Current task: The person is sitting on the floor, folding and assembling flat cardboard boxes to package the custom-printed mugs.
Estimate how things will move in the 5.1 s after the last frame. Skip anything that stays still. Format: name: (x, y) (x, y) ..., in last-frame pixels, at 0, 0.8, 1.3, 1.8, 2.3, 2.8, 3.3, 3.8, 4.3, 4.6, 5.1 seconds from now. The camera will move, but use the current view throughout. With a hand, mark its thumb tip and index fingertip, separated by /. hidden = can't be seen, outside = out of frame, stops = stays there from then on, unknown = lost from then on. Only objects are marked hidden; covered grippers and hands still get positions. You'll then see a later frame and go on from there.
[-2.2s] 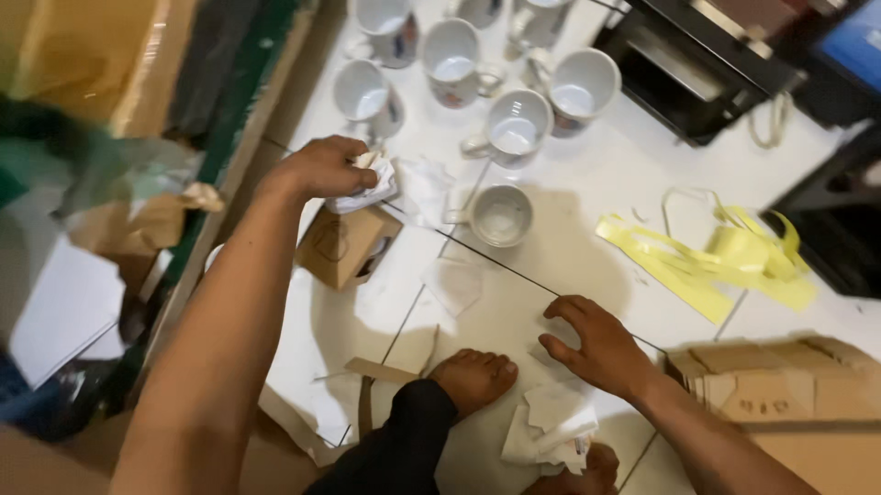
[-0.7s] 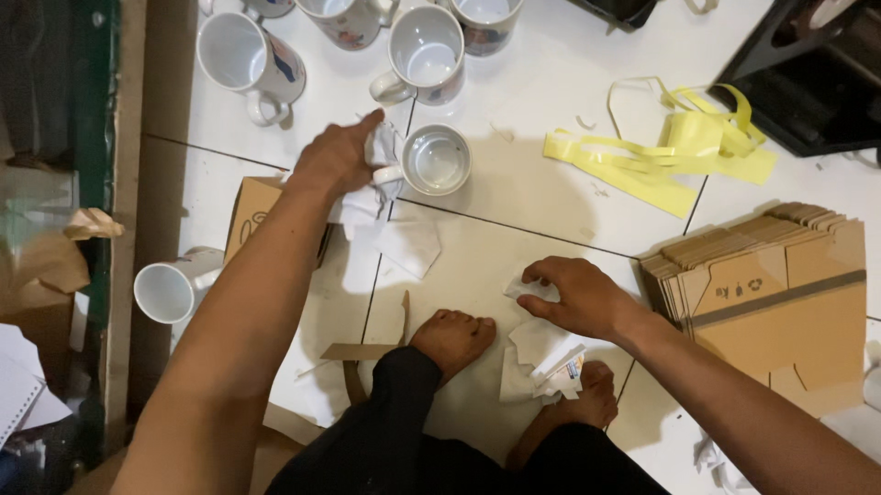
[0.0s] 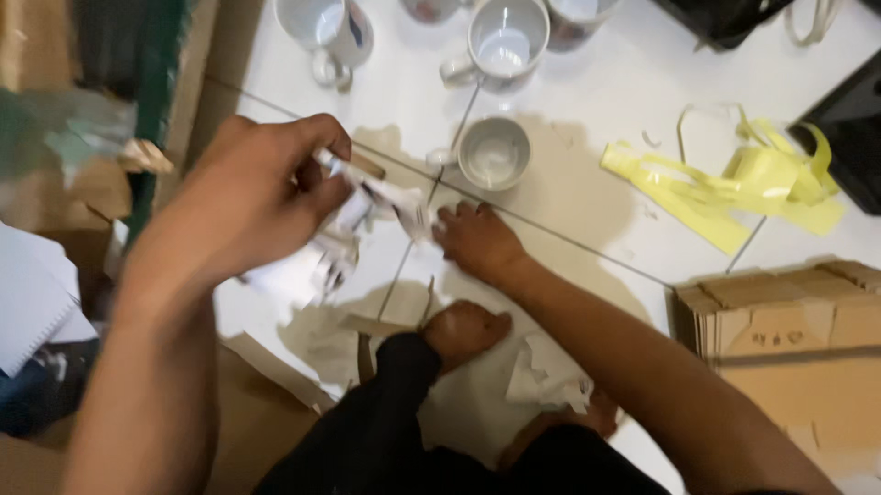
bunch of crumpled white paper: (324, 241) (408, 317) (332, 332) (312, 342) (378, 339) (670, 425) outside outside outside outside outside
small wad of white paper scraps: (548, 374) (528, 378) (467, 383) (458, 374) (489, 375) hidden hidden hidden hidden hidden hidden
left hand: (341, 191)/(353, 173) (425, 282)/(454, 272) (345, 299)/(373, 283) (319, 307)/(352, 284) (369, 300)/(413, 278) (709, 393)/(717, 387) (830, 471)/(837, 455) (679, 392)/(692, 394) (664, 398)/(663, 401) (655, 402)/(652, 403) (624, 396)/(620, 386)
right hand: (456, 264)/(440, 235) (550, 396)/(548, 337) (494, 384)/(489, 370) (479, 371)/(483, 358) (514, 373)/(518, 360) (638, 420)/(635, 390) outside outside (569, 427)/(597, 402) (579, 420)/(594, 405) (601, 414)/(589, 402)

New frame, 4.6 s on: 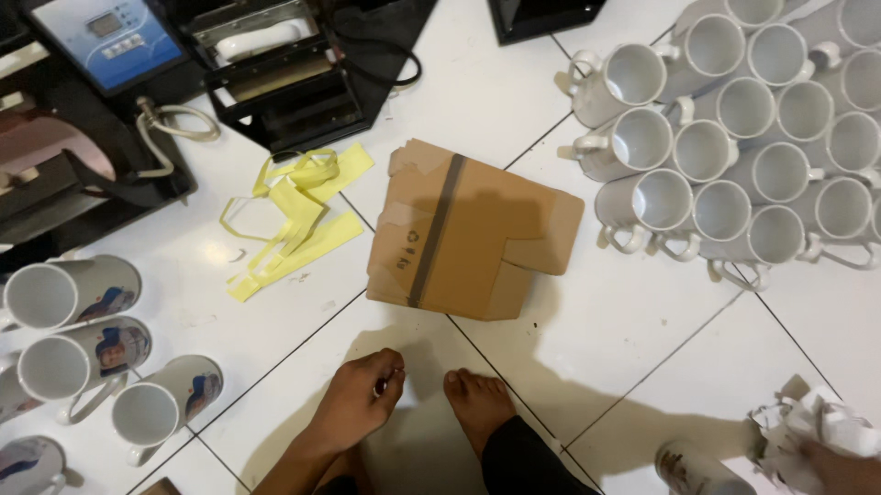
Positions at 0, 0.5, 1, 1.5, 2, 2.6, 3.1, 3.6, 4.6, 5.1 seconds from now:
bunch of crumpled white paper: (812, 433) (880, 486) (814, 418) hidden hidden hidden hidden hidden hidden hidden
assembled cardboard mug box with window: (158, 488) (158, 488) (158, 488) (158, 488) (158, 488) (158, 488) (158, 488) outside outside (149, 488)
left hand: (396, 377)/(399, 378) (400, 388)/(394, 385) (399, 457)/(400, 426) (364, 350)/(362, 334) (285, 321)/(280, 284) (256, 450)/(267, 436) outside outside outside outside
right hand: (460, 400)/(454, 380) (452, 386)/(451, 382) (446, 371)/(458, 379) (444, 365)/(467, 357) (310, 295)/(301, 274) (265, 357)/(272, 347) (258, 370)/(266, 361) (273, 329)/(291, 327) (277, 337)/(285, 329) (232, 215)/(237, 206)

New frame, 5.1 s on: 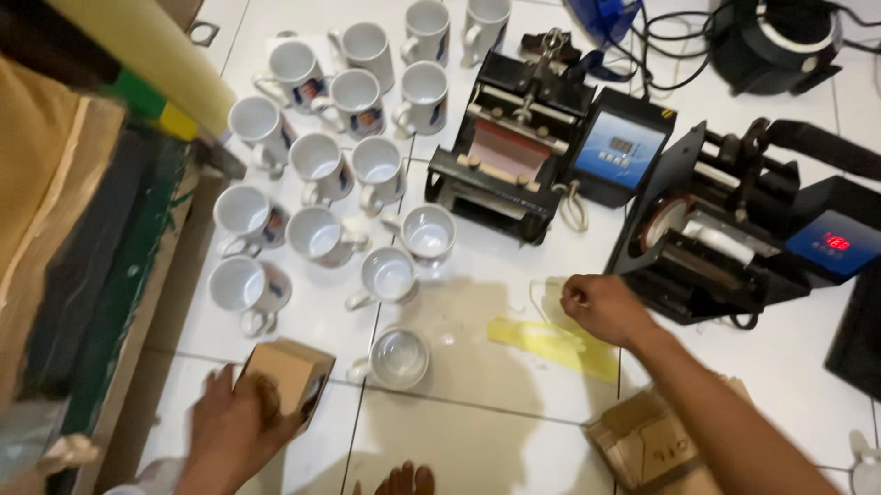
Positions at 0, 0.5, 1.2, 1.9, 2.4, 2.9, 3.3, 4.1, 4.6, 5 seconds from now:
blue tape dispenser: (600, 19) (600, 19) hidden hidden hidden (666, 33) (683, 26) (541, 355) (495, 358) (510, 361)
yellow backing strips: (557, 341) (557, 341) (557, 341) (557, 341) (557, 341) (557, 341) (557, 341) (557, 341) (590, 341) (586, 301)
left hand: (301, 412)/(263, 388) (632, 72)/(641, 70) (633, 30)/(624, 38) unknown
right hand: (567, 302)/(568, 296) (541, 262)/(571, 239) (595, 66)/(588, 69) (555, 293)/(558, 272) (548, 259)/(569, 240) (545, 259)/(567, 241) (545, 257)/(569, 240) (587, 260)/(572, 252) (552, 418)/(550, 401) (531, 396)/(539, 375)

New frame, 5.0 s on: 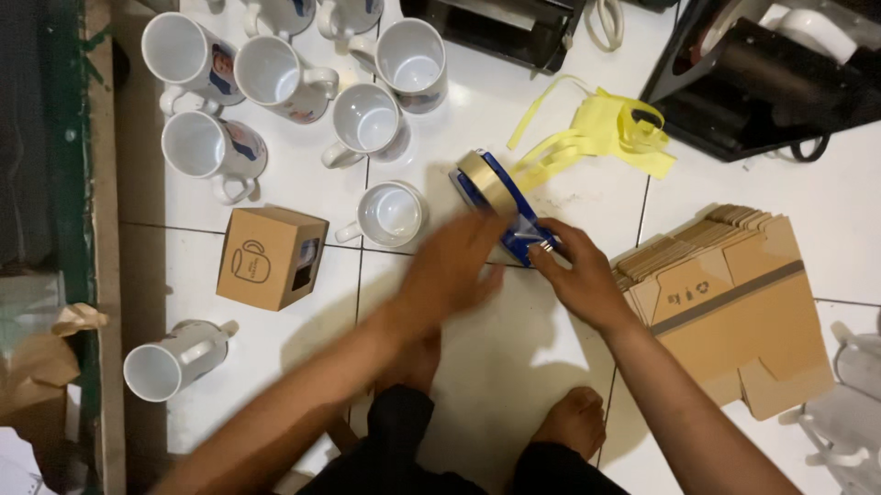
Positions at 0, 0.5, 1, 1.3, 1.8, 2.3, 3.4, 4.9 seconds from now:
assembled cardboard mug box with window: (271, 257) (271, 257) (271, 257) (271, 257) (284, 257) (258, 279) (476, 261) (445, 257)
blue tape dispenser: (504, 206) (513, 221) (517, 223) (517, 223) (485, 152) stops
piece of clear tape: hidden hidden (551, 273) (542, 268) (512, 282) (473, 300) (556, 260) (510, 276)
left hand: (496, 264)/(514, 217) (496, 185)/(493, 201) (485, 195)/(502, 195) (490, 204)/(503, 195) (319, 267)/(252, 200) (273, 289)/(223, 264) (395, 277)/(438, 208) (372, 269)/(411, 202)
right hand: (528, 244)/(539, 222) (539, 259)/(540, 275) (548, 282)/(561, 289) (543, 267)/(553, 281) (537, 330)/(530, 326) (510, 307)/(495, 287) (589, 294)/(581, 292) (521, 294)/(512, 300)

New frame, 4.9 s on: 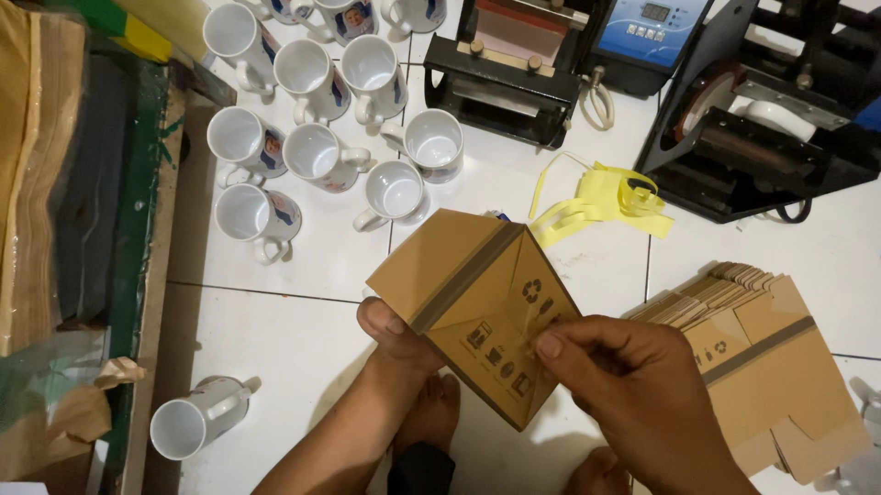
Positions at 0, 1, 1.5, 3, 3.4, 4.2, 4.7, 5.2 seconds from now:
assembled cardboard mug box with window: (472, 313) (468, 314) (476, 325) hidden (361, 357) stops
foldable cardboard mug box: (771, 378) (771, 378) (771, 378) outside outside outside outside (869, 350)
piece of clear tape: (530, 330) (541, 352) hidden hidden hidden hidden hidden hidden
left hand: (403, 324)/(439, 265) (396, 335)/(441, 237) (405, 328)/(425, 290) (484, 379)/(486, 325) (758, 384)/(820, 294) (749, 404)/(715, 198) (727, 361)/(692, 215) (732, 346)/(718, 238)
right hand: (542, 346)/(533, 353) (539, 367)/(604, 383) (528, 361)/(511, 308) outside/(875, 382) outside outside/(813, 264) (805, 416)/(798, 268) (781, 328)/(826, 280)

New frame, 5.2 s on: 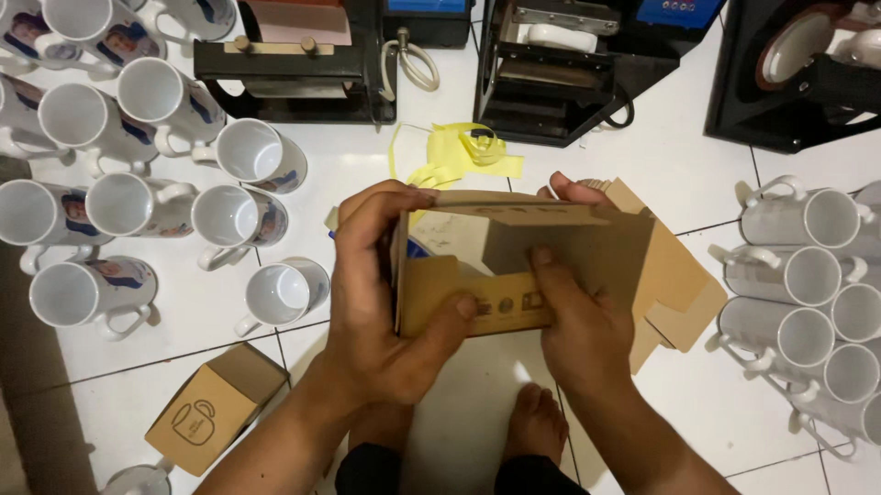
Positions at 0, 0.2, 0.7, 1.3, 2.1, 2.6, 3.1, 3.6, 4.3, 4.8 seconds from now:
foldable cardboard mug box: (512, 268) (501, 263) (489, 253) (510, 251) (489, 260) (529, 213) (499, 268) (492, 252) (437, 267) (314, 208)
left hand: (458, 292)/(411, 193) (432, 280)/(395, 184) (410, 288)/(358, 171) (453, 270)/(477, 176) (427, 269)/(438, 205) (485, 288)/(453, 234) (479, 298)/(481, 225) (472, 302)/(481, 225) (420, 285)/(449, 250) (255, 223)/(277, 169)
right hand: (544, 249)/(569, 191) (518, 282)/(551, 196) (543, 290)/(533, 179) (527, 244)/(548, 198) (561, 281)/(537, 230) (580, 198)/(581, 180) (566, 253)/(532, 165) (527, 273)/(523, 174) (493, 252)/(468, 176) (433, 289)/(425, 244)

